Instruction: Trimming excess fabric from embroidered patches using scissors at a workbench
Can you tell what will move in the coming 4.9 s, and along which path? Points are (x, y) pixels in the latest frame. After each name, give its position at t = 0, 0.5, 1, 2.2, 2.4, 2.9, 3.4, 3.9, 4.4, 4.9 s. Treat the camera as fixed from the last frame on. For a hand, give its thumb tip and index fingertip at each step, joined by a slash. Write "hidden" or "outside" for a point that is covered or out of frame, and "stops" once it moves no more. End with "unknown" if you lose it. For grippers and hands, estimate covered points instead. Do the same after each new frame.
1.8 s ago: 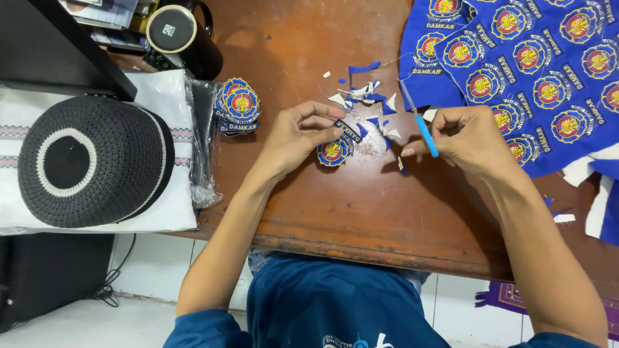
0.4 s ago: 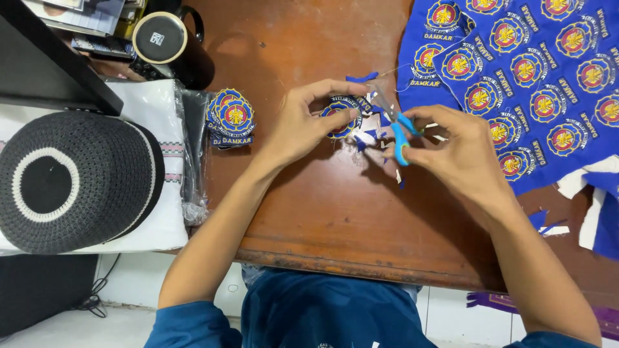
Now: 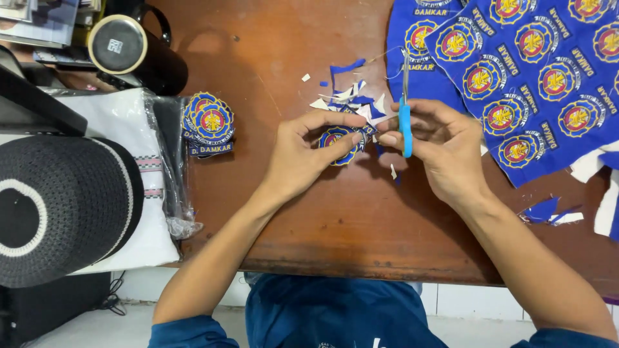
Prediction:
blue-handled scissors: (404, 106) (398, 107) (392, 110) (390, 113) (389, 115) (390, 118) (388, 117) (367, 152) stops
round embroidered DAMKAR patch: (343, 142) (360, 133) (357, 133) (354, 152) (353, 152) (352, 152) (347, 148) (317, 128) stops
left hand: (359, 139)/(359, 118) (369, 145)/(368, 132) (364, 146)/(366, 141) (361, 148)/(360, 141) (363, 149)/(360, 140) (363, 145)/(359, 134) (362, 141)/(355, 133) (332, 126)/(329, 119) stops
right hand: (379, 141)/(393, 107) (376, 136)/(387, 112) (372, 138)/(382, 116) (371, 142)/(384, 117) (370, 143)/(382, 117) (364, 146)/(382, 115) (365, 142)/(380, 113) (371, 180)/(373, 176) stops

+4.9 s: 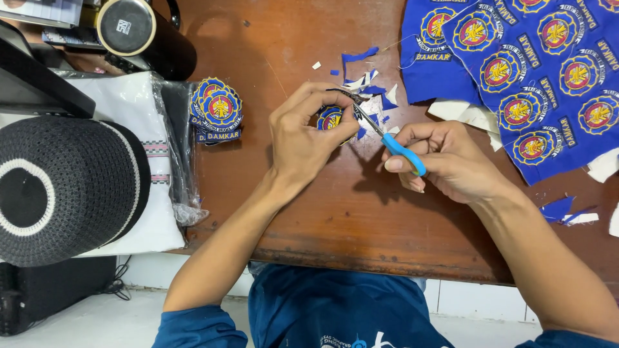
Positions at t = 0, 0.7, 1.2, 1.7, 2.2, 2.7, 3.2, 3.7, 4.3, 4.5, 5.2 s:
blue-handled scissors: (387, 138) (426, 93) (439, 83) (447, 82) (449, 81) (441, 84) (430, 92) (433, 92) (388, 143) (392, 140) (389, 136)
round embroidered DAMKAR patch: (335, 113) (365, 138) (381, 124) (379, 121) (373, 112) (372, 111) (374, 124) (368, 105) (346, 99) stops
left hand: (349, 108)/(351, 105) (372, 133)/(375, 128) (394, 161)/(382, 165) (381, 135)/(357, 102) (370, 122)/(358, 94) (368, 118)/(355, 94) (368, 123)/(376, 102) (353, 98)/(344, 89) (353, 106)/(344, 85) (352, 105)/(345, 87) (354, 107)/(344, 93)
right hand: (388, 167)/(391, 162) (401, 126)/(418, 109) (413, 115)/(434, 103) (417, 111)/(434, 96) (419, 109)/(438, 99) (414, 116)/(428, 99) (404, 125)/(423, 112) (408, 125)/(427, 111) (406, 172)/(388, 171) (410, 168)/(389, 168) (408, 165)/(386, 163)

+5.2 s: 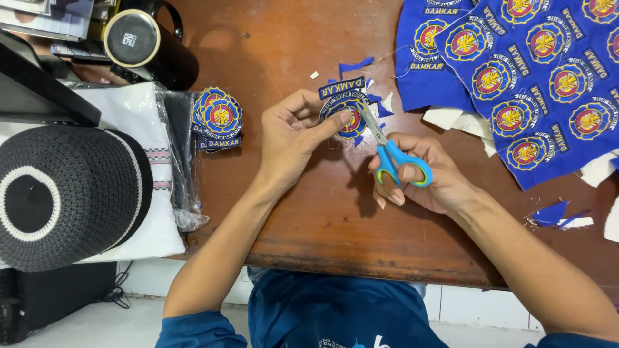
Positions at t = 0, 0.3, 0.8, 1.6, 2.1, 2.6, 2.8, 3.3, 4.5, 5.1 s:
blue-handled scissors: (384, 143) (381, 141) (381, 145) (378, 148) (380, 149) (380, 148) (379, 147) (379, 147) (369, 145) (371, 144)
left hand: (351, 116)/(340, 102) (350, 115)/(337, 102) (353, 111)/(345, 96) (347, 102)/(346, 100) (347, 103)/(346, 104) (348, 104)/(345, 105) (346, 105)/(341, 102) (344, 106)/(340, 103) (342, 99)/(342, 98) (341, 99)/(340, 99)
right hand: (402, 171)/(382, 169) (403, 168)/(374, 168) (401, 169)/(379, 170) (397, 176)/(379, 172) (397, 176)/(379, 172) (396, 175)/(380, 171) (393, 172)/(379, 171) (394, 175)/(379, 171) (372, 178)/(366, 157) (372, 174)/(369, 159)

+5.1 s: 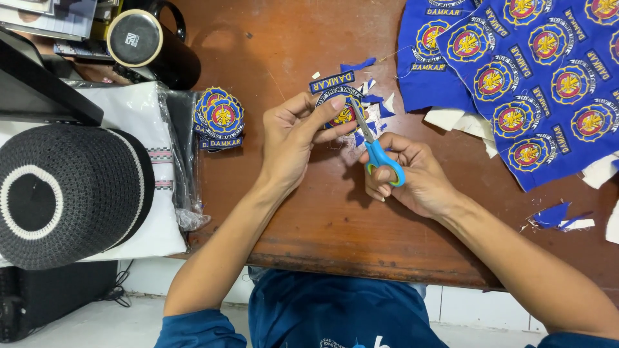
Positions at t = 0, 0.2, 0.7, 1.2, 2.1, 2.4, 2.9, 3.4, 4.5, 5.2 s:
blue-handled scissors: (372, 144) (373, 144) (418, 111) (421, 112) (406, 126) (416, 116) (416, 116) (405, 128) (390, 143) (389, 143)
round embroidered DAMKAR patch: (339, 102) (337, 102) (362, 122) (379, 119) (370, 119) (374, 124) (376, 122) (371, 116) (350, 110) (351, 110)
left hand: (343, 99)/(342, 99) (342, 98)/(342, 97) (365, 119)/(358, 110) (376, 125)/(377, 109) (377, 129)/(378, 127) (377, 127)/(373, 127) (379, 131)/(377, 119) (375, 127)/(376, 122) (349, 113)/(349, 106) (350, 113)/(349, 107)
right hand: (373, 174)/(371, 159) (373, 177)/(372, 162) (380, 137)/(400, 118) (386, 133)/(412, 115) (386, 142)/(408, 121) (387, 137)/(408, 119) (390, 135)/(412, 118) (391, 144)/(406, 122) (391, 174)/(393, 168) (391, 171)/(392, 168)

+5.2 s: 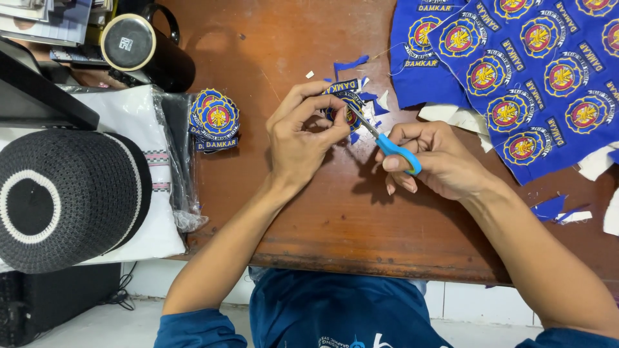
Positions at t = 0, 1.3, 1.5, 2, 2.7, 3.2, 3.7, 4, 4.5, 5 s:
blue-handled scissors: (381, 139) (382, 138) (382, 139) (382, 138) (383, 140) (388, 141) (405, 114) (407, 113) (413, 109) (383, 141)
round embroidered DAMKAR patch: (342, 107) (343, 110) (342, 109) (342, 109) (343, 109) (345, 108) (366, 119) (368, 119) (359, 115) (345, 107)
left hand: (342, 111)/(340, 105) (342, 113)/(343, 109) (344, 113)/(343, 108) (344, 114)/(343, 108) (340, 112)/(338, 105) (347, 112)/(343, 100) (369, 126)/(363, 112) (367, 128)/(362, 115) (359, 122)/(354, 113) (343, 113)/(341, 107)
right hand: (384, 167)/(385, 164) (385, 166)/(388, 163) (384, 167)/(388, 164) (385, 166)/(388, 163) (384, 170)/(387, 167) (391, 172)/(391, 165) (377, 139)/(402, 120) (379, 135)/(403, 115) (381, 137)/(400, 115) (385, 172)/(387, 168)

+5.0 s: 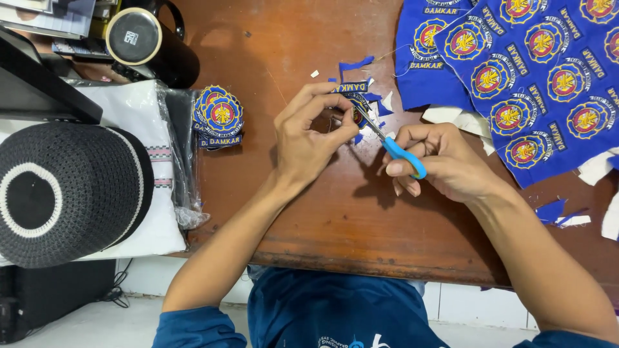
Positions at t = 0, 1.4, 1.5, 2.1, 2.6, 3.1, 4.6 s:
blue-handled scissors: (388, 141) (388, 143) (402, 131) (436, 88) (439, 90) (446, 89) (446, 92)
round embroidered DAMKAR patch: (351, 106) (350, 107) (352, 108) (391, 112) (391, 112) (388, 117) (383, 122)
left hand: (349, 112)/(348, 106) (347, 114)/(345, 106) (348, 115)/(345, 108) (350, 102)/(350, 98) (357, 136)/(367, 110) (370, 127)/(372, 112) (372, 118)/(377, 123)
right hand: (389, 173)/(391, 168) (389, 176)/(394, 167) (396, 164)/(402, 153) (405, 117)/(426, 102) (406, 117)/(429, 101) stops

